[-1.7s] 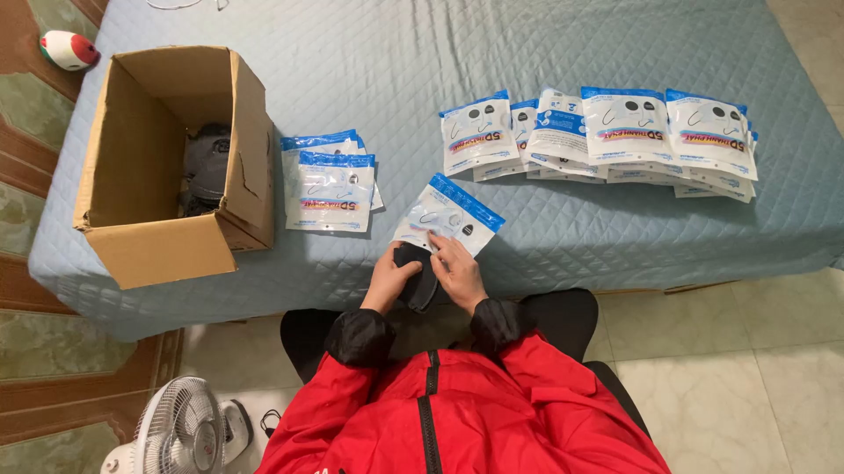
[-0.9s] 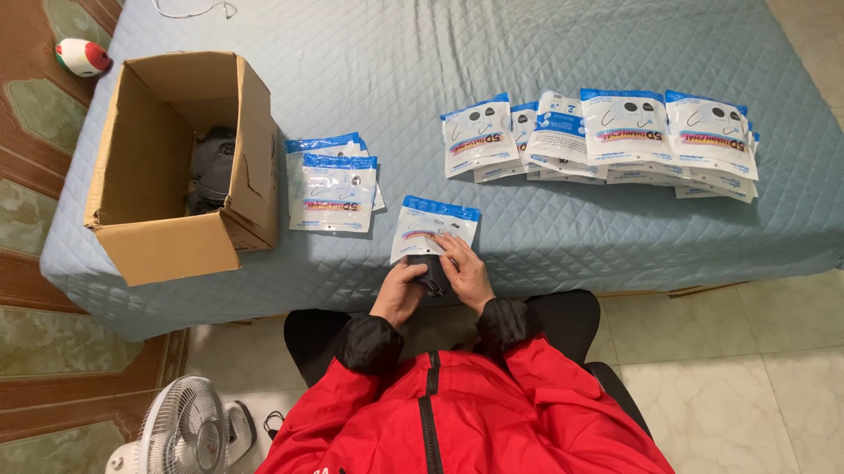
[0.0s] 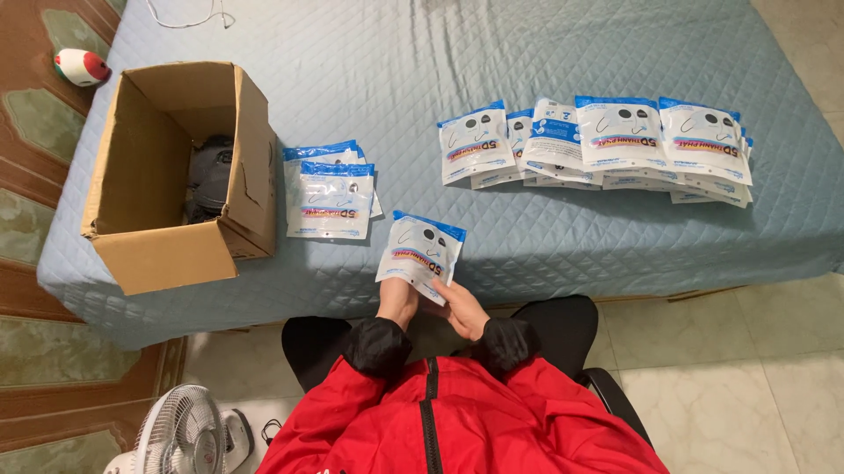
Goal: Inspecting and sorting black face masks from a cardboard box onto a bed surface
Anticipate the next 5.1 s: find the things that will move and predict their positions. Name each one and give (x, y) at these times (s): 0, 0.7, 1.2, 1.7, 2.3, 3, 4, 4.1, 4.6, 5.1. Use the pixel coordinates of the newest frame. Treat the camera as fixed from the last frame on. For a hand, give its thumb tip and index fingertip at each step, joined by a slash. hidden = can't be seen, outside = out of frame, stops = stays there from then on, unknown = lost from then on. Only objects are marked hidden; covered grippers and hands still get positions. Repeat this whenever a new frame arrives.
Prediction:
white and blue mask pouch: (421, 255) (489, 163) (533, 128) (543, 130) stops
thick stack of black masks: (211, 171) (211, 171) (211, 171) (211, 171) (211, 171) (233, 177) (139, 122) (175, 143) (387, 230) (447, 230)
left hand: (425, 259)/(421, 237) (408, 298)/(409, 276) (376, 295)/(379, 276) (234, 257)/(242, 238) (189, 165)/(192, 159) (232, 186)/(205, 177) (121, 131)/(109, 120) (170, 150)/(150, 141) (374, 236)/(363, 221) (434, 246)/(420, 206)
right hand: (434, 275)/(428, 277) (496, 181)/(502, 180) (553, 141)/(588, 123) (366, 231)/(369, 214) (365, 229)/(370, 210) (368, 234)/(371, 213) (367, 235)/(371, 213) (366, 232)/(369, 209) (413, 233)/(406, 222) (463, 244)/(459, 227)

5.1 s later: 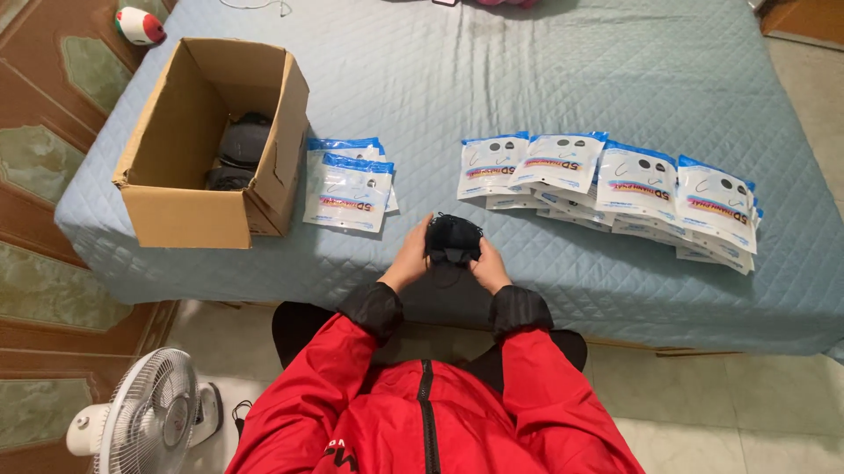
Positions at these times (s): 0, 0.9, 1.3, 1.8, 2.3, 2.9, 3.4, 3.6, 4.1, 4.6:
thick stack of black masks: (452, 240) (477, 242) (482, 238) (485, 239) (494, 236) stops
black face mask: hidden hidden hidden (479, 233) (438, 219) (437, 227) (437, 227) (437, 227) hidden hidden
black face mask: hidden hidden hidden hidden hidden hidden hidden hidden (490, 211) (456, 216)
left hand: (438, 252)/(432, 212) (450, 245)/(437, 227) (454, 238)/(443, 219) (458, 240)/(456, 237) (413, 225)/(410, 219) (412, 234)/(405, 222) (460, 240)/(452, 223) (458, 242)/(452, 226) (433, 223)/(430, 219) (411, 234)/(410, 227)
right hand: (465, 256)/(464, 239) (498, 234)/(477, 241) (498, 235)/(480, 238) (496, 238)/(478, 239) (507, 239)/(495, 238) (502, 240)/(491, 235) (496, 245)/(487, 235) (494, 246)/(486, 235) (498, 243)/(489, 237) (507, 242)/(496, 236)

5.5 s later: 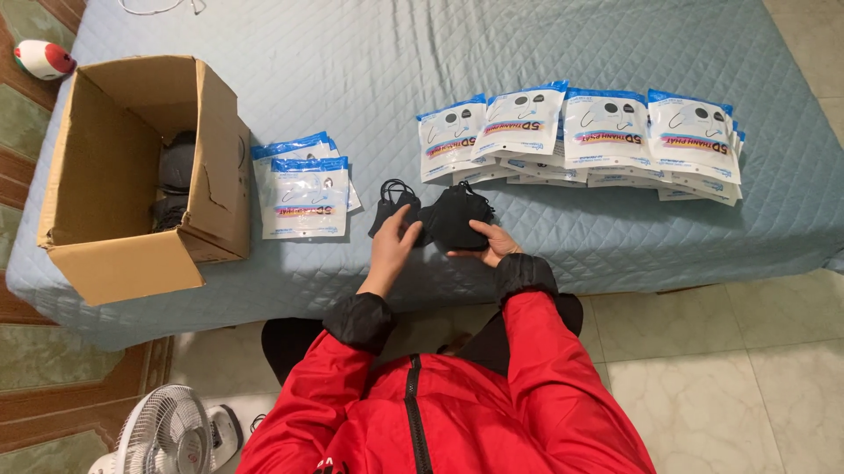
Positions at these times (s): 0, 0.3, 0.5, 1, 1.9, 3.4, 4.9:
black face mask: hidden hidden hidden (417, 203) (401, 219) (394, 218) hidden
left hand: (420, 222)/(409, 205) (428, 229)/(416, 208) (424, 226)/(421, 218) (386, 214)/(383, 210) (374, 232)/(375, 223) (431, 220)/(418, 194) (371, 226)/(368, 221)

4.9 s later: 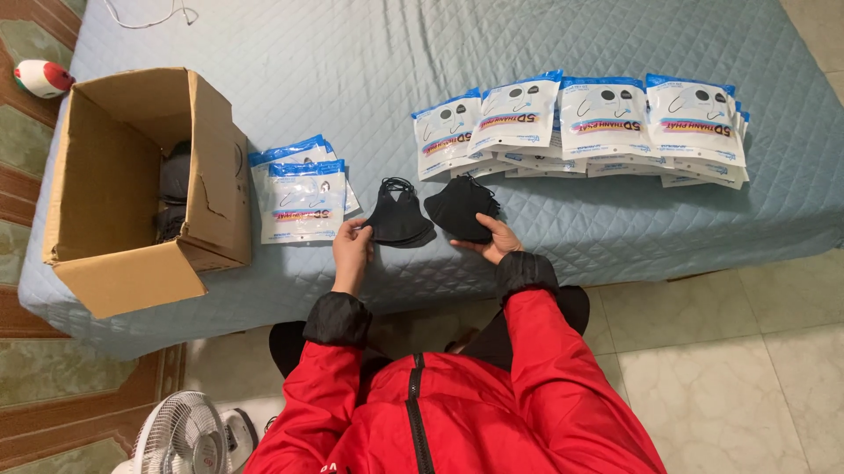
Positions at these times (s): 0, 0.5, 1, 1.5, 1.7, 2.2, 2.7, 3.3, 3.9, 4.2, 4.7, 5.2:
black face mask: (397, 216) (399, 222) (392, 200) stops
left hand: (370, 227)/(367, 222) (373, 230)/(371, 221) (377, 224)/(378, 217) (378, 225)/(379, 218) (373, 227)/(372, 218) (418, 222)/(407, 202) (419, 218)/(406, 198) (426, 222)/(411, 201) (421, 222)/(411, 215) (415, 221)/(409, 217) (411, 224)/(406, 224) (400, 222)/(400, 216)
right hand: (476, 213)/(465, 208) (478, 208)/(463, 209) (477, 206)/(463, 206) (468, 200)/(458, 201) (464, 201)/(453, 198) (460, 207)/(450, 199) (459, 208)/(449, 201) (458, 209)/(448, 198) (458, 210)/(449, 198) (458, 211)/(449, 200) (460, 211)/(453, 199) (461, 211)/(455, 194)

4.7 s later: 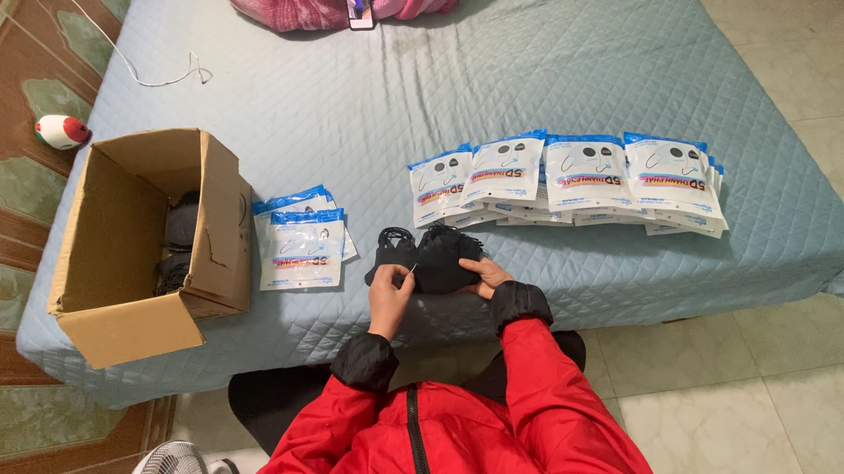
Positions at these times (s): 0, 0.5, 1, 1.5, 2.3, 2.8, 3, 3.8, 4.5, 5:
black face mask: (437, 259) (428, 265) (395, 261) (401, 266) (386, 263) (386, 263) (386, 263) hidden hidden hidden
black face mask: hidden hidden hidden hidden hidden (438, 259) (436, 263) (388, 255) (397, 265) (394, 261)
left hand: (411, 275)/(406, 276) (400, 274)/(400, 268) (368, 270)/(369, 264) (373, 275)/(371, 266) (420, 279)/(409, 255) (427, 284)/(412, 267) (421, 282)/(413, 271) (364, 277)/(364, 265) (370, 282)/(370, 269) (392, 274)/(389, 260)

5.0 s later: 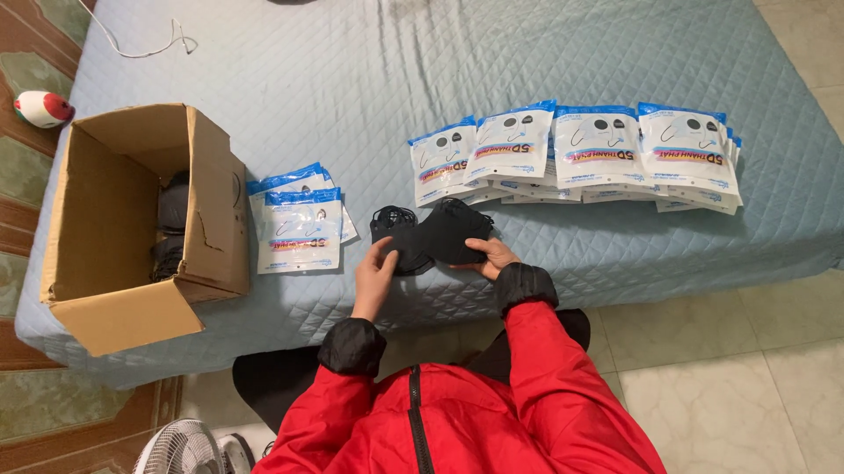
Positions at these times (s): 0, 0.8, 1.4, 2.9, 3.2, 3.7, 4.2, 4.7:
black face mask: hidden (441, 238) (404, 231) (392, 238) (392, 238) (392, 238) hidden hidden
black face mask: hidden hidden hidden hidden hidden (440, 238) (391, 230) (400, 243)
left hand: (393, 254)/(390, 239) (414, 250)/(411, 243) (376, 246)/(377, 237) (406, 247)/(399, 226) (425, 245)/(414, 227) (408, 250)/(409, 243) (366, 246)/(364, 239) (371, 254)/(371, 240)

